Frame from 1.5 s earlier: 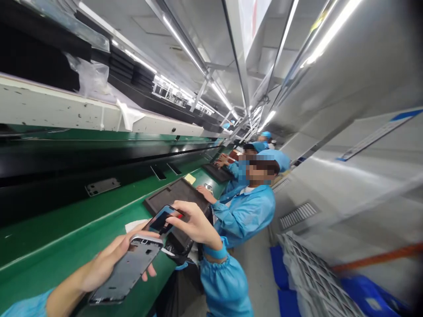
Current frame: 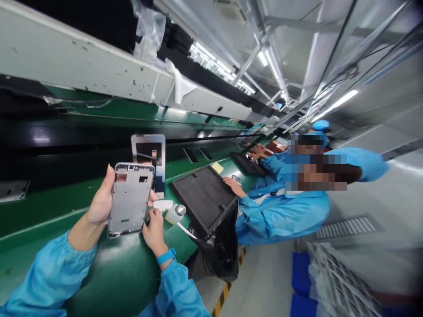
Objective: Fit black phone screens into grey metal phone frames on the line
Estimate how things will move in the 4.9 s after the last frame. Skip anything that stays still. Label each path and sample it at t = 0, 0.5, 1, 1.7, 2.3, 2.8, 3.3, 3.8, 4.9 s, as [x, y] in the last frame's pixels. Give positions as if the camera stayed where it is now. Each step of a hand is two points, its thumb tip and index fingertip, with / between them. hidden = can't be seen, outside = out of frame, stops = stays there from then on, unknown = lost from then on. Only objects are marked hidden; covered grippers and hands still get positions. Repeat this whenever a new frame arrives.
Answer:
grey metal phone frame: [130, 200] [141, 228] [146, 218] [139, 200] [145, 210] [142, 209] [138, 216] [144, 239] [129, 201]
black phone screen: [149, 160] [181, 195] [176, 205] [168, 220] [154, 206] [148, 206] [139, 215] [145, 240] [130, 201]
left hand: [111, 164]/[155, 177] [138, 186]/[177, 190] [132, 180]/[162, 173] [127, 176]/[145, 158] [160, 201]/[159, 182] [159, 200]/[157, 183] [144, 178]/[164, 184] [161, 202]/[177, 210] [138, 170]/[135, 160]
right hand: [140, 214]/[142, 217] [186, 215]/[165, 209] unknown

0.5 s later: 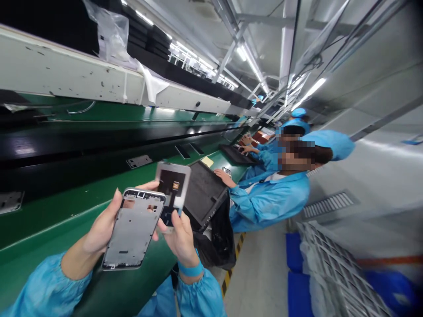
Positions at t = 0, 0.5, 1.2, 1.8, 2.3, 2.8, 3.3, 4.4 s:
grey metal phone frame: [134, 229] [139, 218] [131, 201] [138, 211] [134, 210] [131, 217] [138, 239] [121, 204]
black phone screen: [172, 192] [167, 202] [160, 217] [147, 205] [140, 206] [132, 216] [139, 239] [122, 204]
left hand: [120, 185]/[161, 186] [113, 180]/[145, 171] [106, 176]/[125, 158] [144, 198]/[143, 180] [143, 197]/[141, 181] [125, 177]/[149, 181] [143, 198]/[161, 204] [121, 170]/[119, 162]

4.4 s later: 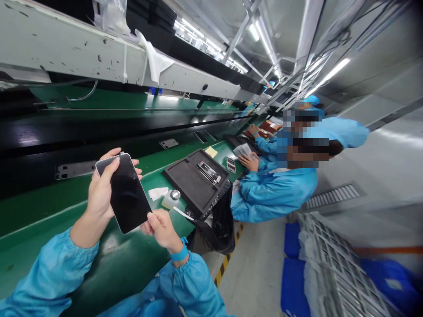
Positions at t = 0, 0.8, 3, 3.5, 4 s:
grey metal phone frame: [124, 193] [119, 186] [176, 144] stops
black phone screen: [125, 193] [120, 186] [176, 144] stops
grey metal phone frame: [76, 169] hidden hidden [121, 177] [140, 226]
black phone screen: [209, 173] [209, 173] [208, 164] [210, 166] [167, 169]
left hand: [122, 158]/[120, 150] [91, 146]/[124, 152] unknown
right hand: [148, 213]/[149, 236] [145, 211]/[132, 229] [209, 169]/[213, 165] [209, 165]/[213, 163] [167, 192]/[183, 164]

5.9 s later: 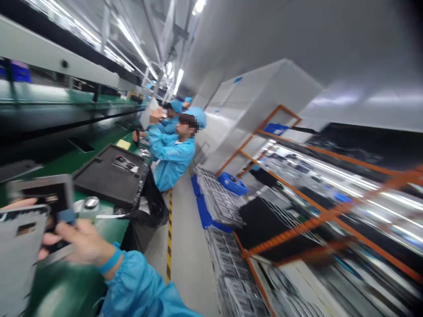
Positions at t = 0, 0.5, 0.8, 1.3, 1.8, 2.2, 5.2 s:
black phone screen: hidden hidden [71, 236] [52, 251] [29, 232] outside outside

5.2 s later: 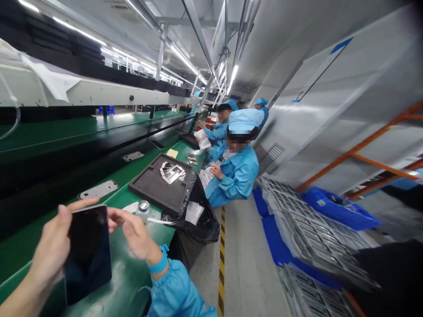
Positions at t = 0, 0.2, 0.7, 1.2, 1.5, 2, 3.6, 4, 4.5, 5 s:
grey metal phone frame: [87, 254] [104, 259] [130, 164] [142, 162] stops
black phone screen: [88, 254] [104, 260] [130, 164] [142, 162] stops
grey metal phone frame: [133, 156] [133, 156] [133, 156] [133, 156] [137, 157] [111, 167] [66, 186] [71, 242] [91, 276] [83, 280]
black phone screen: [173, 174] [173, 174] [176, 172] [175, 177] [178, 176] [184, 172] outside [18, 196] [85, 211] [141, 207]
left hand: [71, 203]/[96, 202] [115, 209]/[126, 206] [126, 144]/[127, 148] [136, 150]/[132, 150] [144, 151]/[140, 149] [102, 142]/[110, 142] outside/[11, 188] outside/[52, 190] [22, 227]/[91, 204] outside/[36, 210]
right hand: [122, 224]/[102, 231] [130, 212]/[121, 233] [175, 173]/[177, 167] [176, 175]/[184, 173] [179, 171]/[188, 172] [186, 164]/[191, 164] [100, 237]/[107, 242] [101, 234]/[105, 238] [107, 225]/[89, 248] [136, 245]/[119, 223]

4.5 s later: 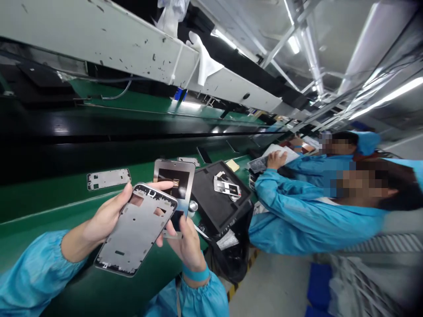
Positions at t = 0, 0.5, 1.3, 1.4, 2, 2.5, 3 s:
grey metal phone frame: [135, 230] [128, 230] [135, 200] [140, 201] [139, 203] [143, 217] [154, 243]
black phone screen: [174, 192] [217, 217] [162, 222] [157, 214] [150, 196] [148, 219] [159, 246]
left hand: [135, 182]/[172, 184] [108, 173]/[154, 176] [111, 169]/[133, 157] [122, 179]/[137, 162] [144, 186]/[143, 170] [143, 173]/[162, 181] [166, 204]/[172, 205]
right hand: [182, 214]/[156, 219] [208, 254]/[186, 215] [164, 258]/[163, 217] [159, 258]/[161, 213] [140, 235]/[155, 189] [174, 209]/[161, 182] [176, 209]/[172, 228]

